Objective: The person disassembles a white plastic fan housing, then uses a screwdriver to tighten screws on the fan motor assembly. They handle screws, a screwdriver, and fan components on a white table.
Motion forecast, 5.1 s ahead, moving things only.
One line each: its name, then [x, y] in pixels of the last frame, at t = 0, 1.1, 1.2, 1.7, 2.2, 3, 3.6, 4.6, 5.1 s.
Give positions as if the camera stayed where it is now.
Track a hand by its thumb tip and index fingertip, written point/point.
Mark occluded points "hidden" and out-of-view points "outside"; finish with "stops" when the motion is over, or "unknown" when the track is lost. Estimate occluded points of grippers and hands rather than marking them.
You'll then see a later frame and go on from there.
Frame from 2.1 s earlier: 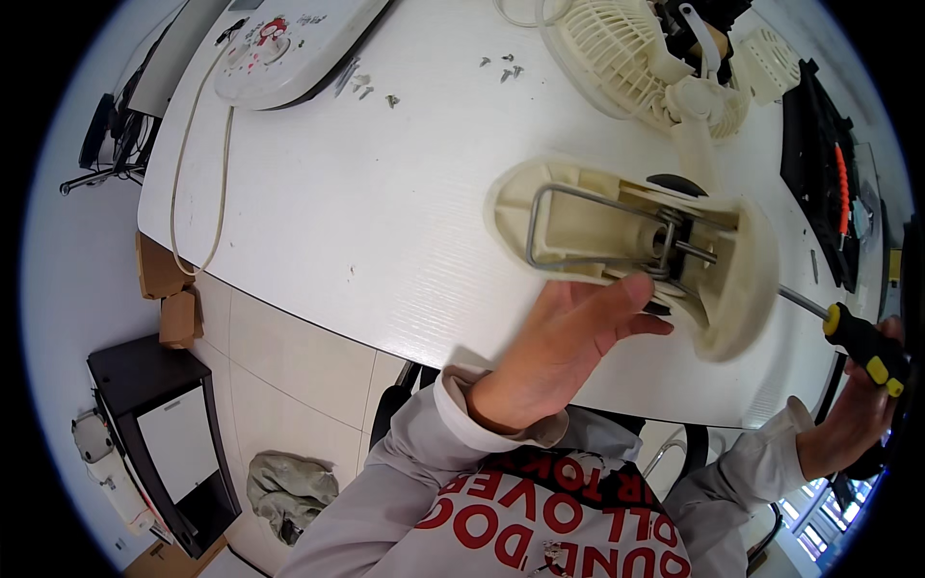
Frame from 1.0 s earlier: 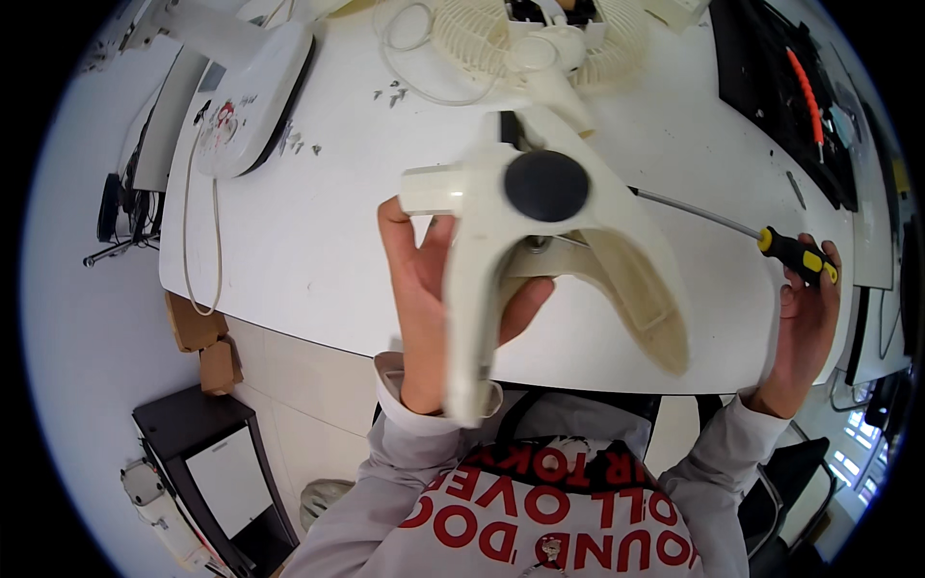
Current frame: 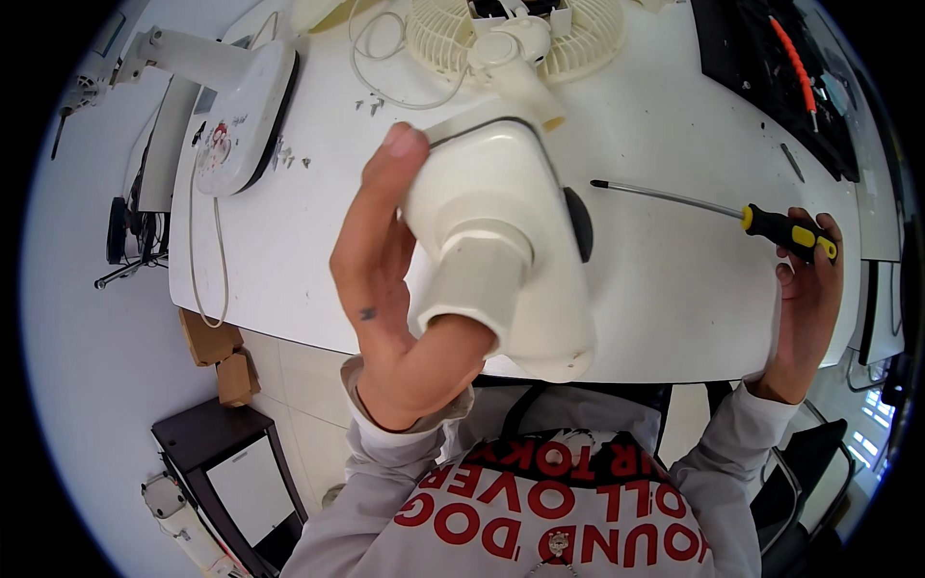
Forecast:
cream plastic fan clamp base: [503, 238] [303, 286] [281, 294] [276, 285] [289, 273] [269, 281] [279, 292] [486, 275] [549, 293]
black and yellow screwdriver: [749, 218] [719, 196] stops
short silver bolt: hidden hidden hidden hidden hidden [524, 290] hidden [370, 147] [370, 147]
left hand: [519, 278]/[490, 209] [329, 303]/[293, 254] [297, 305]/[265, 271] [291, 296]/[258, 266] [302, 289]/[267, 263] [268, 310]/[289, 245] [277, 324]/[300, 250] [522, 308]/[388, 259] [552, 323]/[489, 270]
right hand: [821, 245]/[813, 212] [724, 297]/[744, 270] [647, 378]/[645, 372] [575, 370]/[570, 360] [571, 367]/[561, 360] [527, 307]/[507, 296] [435, 164]/[420, 157] [567, 370]/[616, 246] [694, 375]/[661, 210]

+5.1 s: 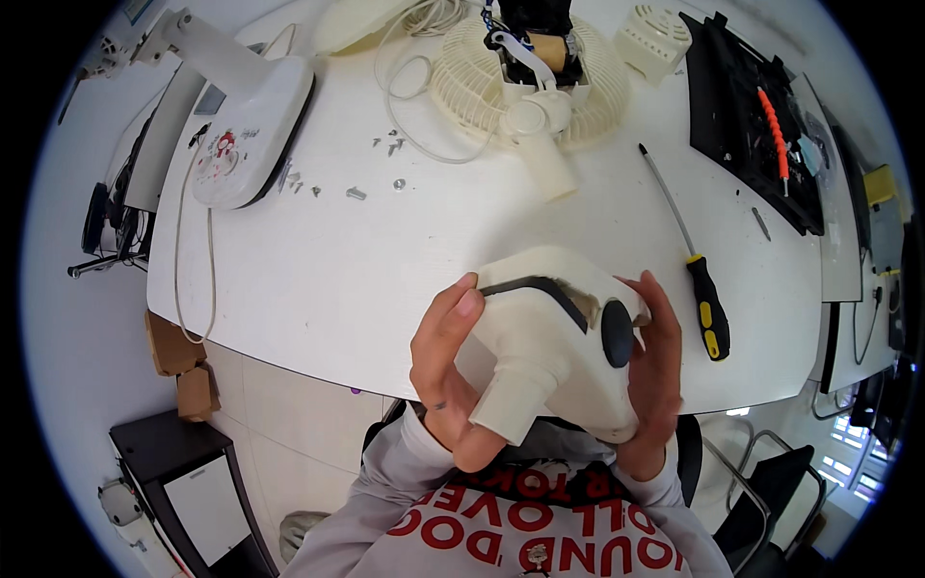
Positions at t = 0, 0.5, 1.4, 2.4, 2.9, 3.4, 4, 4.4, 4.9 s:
cream plastic fan clamp base: [552, 340] [579, 318] [711, 311] [723, 336] [666, 302] [671, 312] [686, 349] [690, 360] [627, 307]
left hand: [547, 364]/[512, 320] [558, 369]/[526, 292] [665, 393]/[625, 254] [652, 394]/[663, 281] [642, 385]/[615, 245] [643, 389]/[616, 254] [646, 420]/[627, 298] [640, 417]/[639, 306] [632, 402]/[558, 253]
right hand: [675, 405]/[645, 270] [674, 378]/[659, 253] [750, 326]/[648, 236] [728, 355]/[689, 264] [695, 320]/[652, 254] [713, 320]/[647, 244] [707, 361]/[633, 255] [707, 348]/[631, 258] [641, 326]/[635, 272]

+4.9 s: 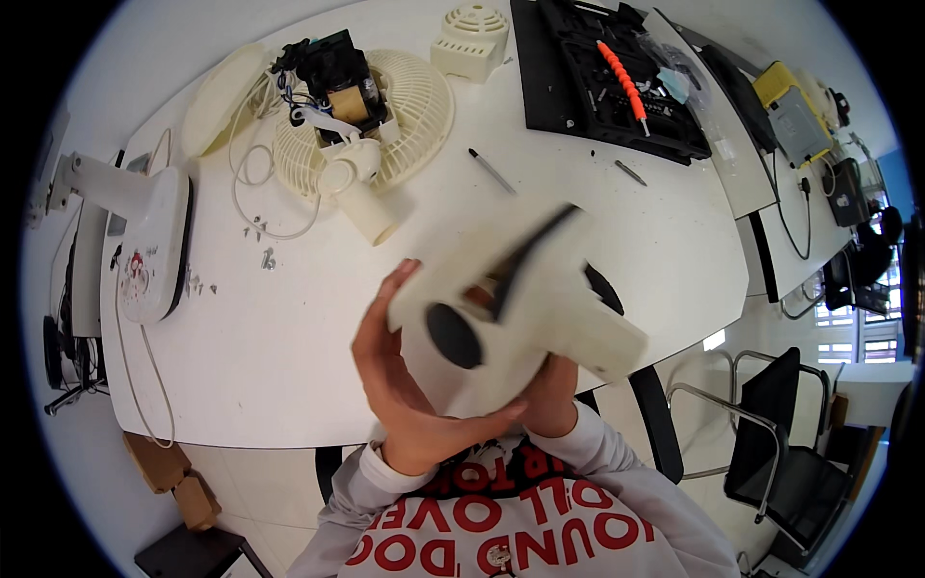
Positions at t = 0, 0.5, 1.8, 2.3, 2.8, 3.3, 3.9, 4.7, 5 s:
cream plastic fan clamp base: [499, 306] [658, 233] [676, 283] stops
tiny dark screw: [591, 153] [591, 153] [591, 153] [604, 156] [616, 159] [641, 191] [666, 228] stops
left hand: [522, 395]/[385, 288] [508, 393]/[456, 293] [494, 370]/[507, 331] [507, 374]/[523, 339] [504, 369]/[522, 335] [516, 373]/[535, 340] [522, 381]/[543, 351] [531, 383]/[546, 355] [532, 384]/[546, 355]
right hand: [500, 323]/[500, 271] [673, 331]/[667, 233] [621, 157]/[615, 149] [607, 159]/[605, 151] [629, 158]/[625, 150] [719, 209]/[714, 203] [579, 125]/[577, 117] stops

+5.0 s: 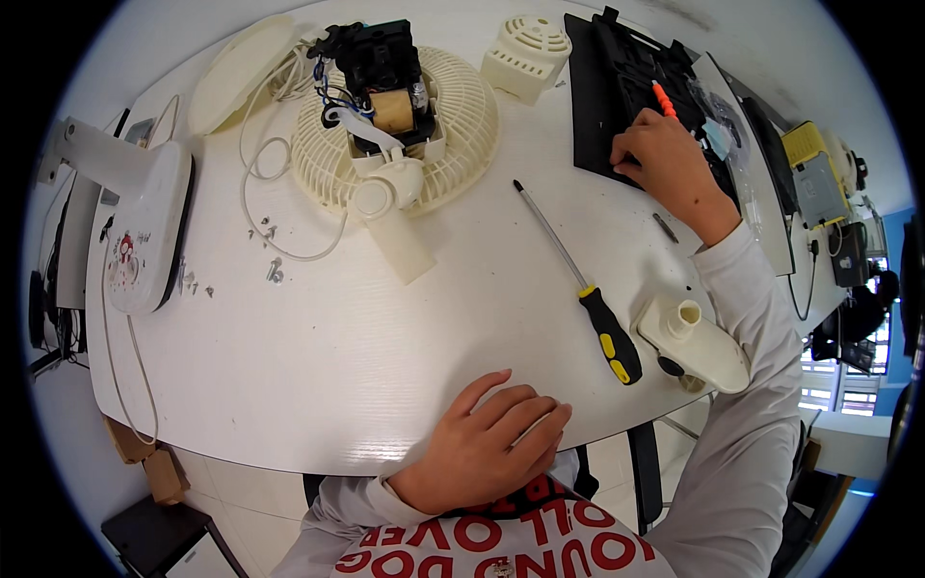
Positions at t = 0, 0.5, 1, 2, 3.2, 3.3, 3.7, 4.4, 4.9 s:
left hand: [544, 432]/[565, 410] [545, 431]/[565, 409] [545, 430]/[563, 409] [545, 429]/[563, 408] [556, 420]/[568, 399] [558, 414]/[569, 395] [496, 396]/[513, 381] [316, 238]/[311, 217] [314, 252]/[326, 223]
right hand: [624, 165]/[625, 161] [624, 165]/[624, 160] [625, 164]/[625, 162] [624, 168]/[624, 161] [632, 179]/[626, 152] [636, 178]/[626, 137] [669, 317]/[665, 227] [393, 265]/[433, 212] [402, 216]/[400, 227]

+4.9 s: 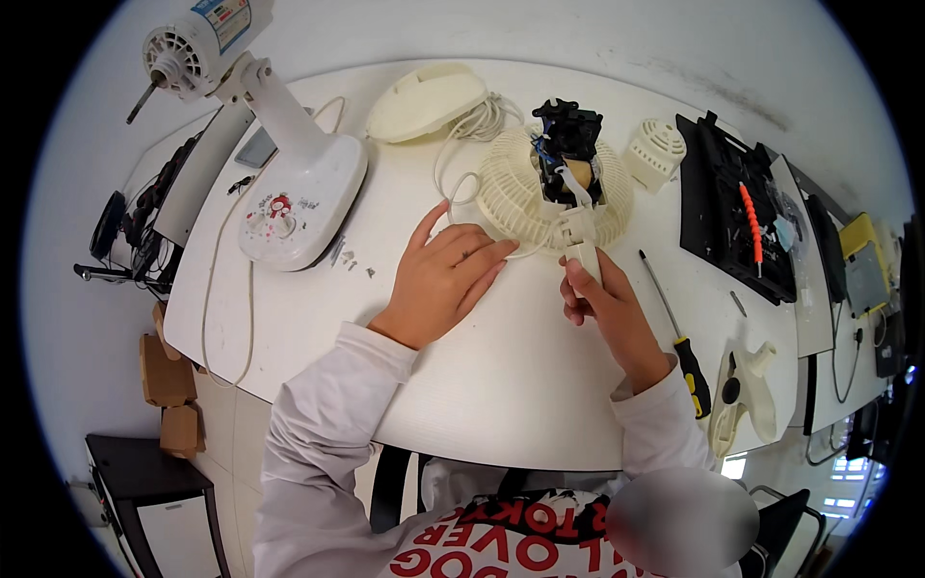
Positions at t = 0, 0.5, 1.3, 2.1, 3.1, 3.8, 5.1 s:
left hand: [489, 266]/[511, 245] [486, 269]/[519, 237] [468, 260]/[505, 225] [652, 444]/[634, 404] [647, 531]/[633, 518] [649, 504]/[689, 410] [620, 535]/[700, 546]
right hand: [574, 254]/[560, 264] [609, 253]/[583, 251] [589, 267]/[559, 263] [632, 357]/[667, 310] [585, 504]/[599, 438] [552, 446]/[565, 382] [580, 468]/[536, 472]

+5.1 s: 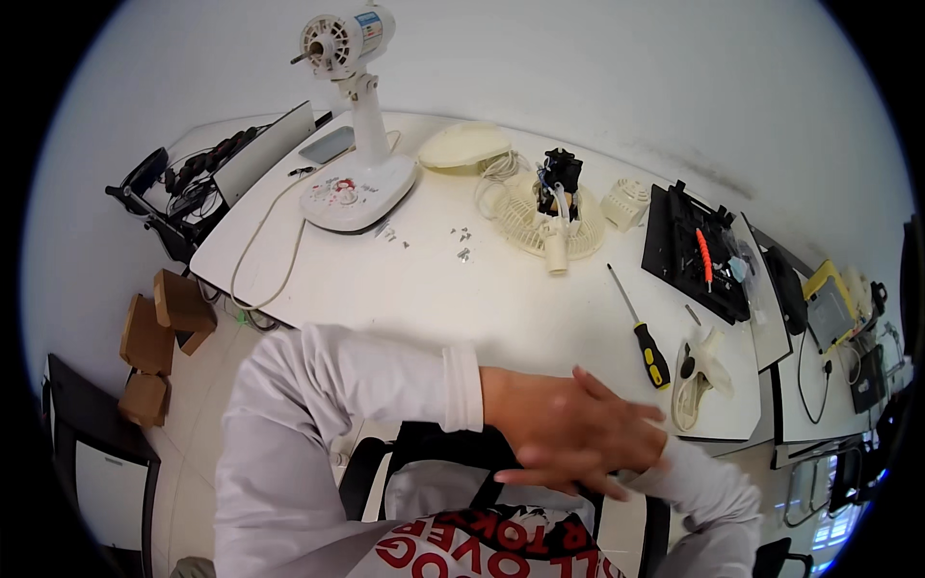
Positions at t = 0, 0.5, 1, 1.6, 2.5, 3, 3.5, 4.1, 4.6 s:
left hand: [594, 455]/[673, 428] [632, 199]/[674, 239] [655, 61]/[711, 101] [572, 188]/[609, 213] [435, 130]/[495, 105] [442, 139]/[497, 106] [531, 160]/[561, 126] [467, 219]/[482, 209] [443, 217]/[454, 212]
right hand: [549, 431]/[512, 408] [621, 188]/[579, 183] [624, 81]/[581, 47] [558, 180]/[517, 186] [353, 281]/[389, 278] [390, 565]/[412, 548] [478, 305]/[483, 281] [494, 355]/[466, 302] [599, 275]/[605, 238]

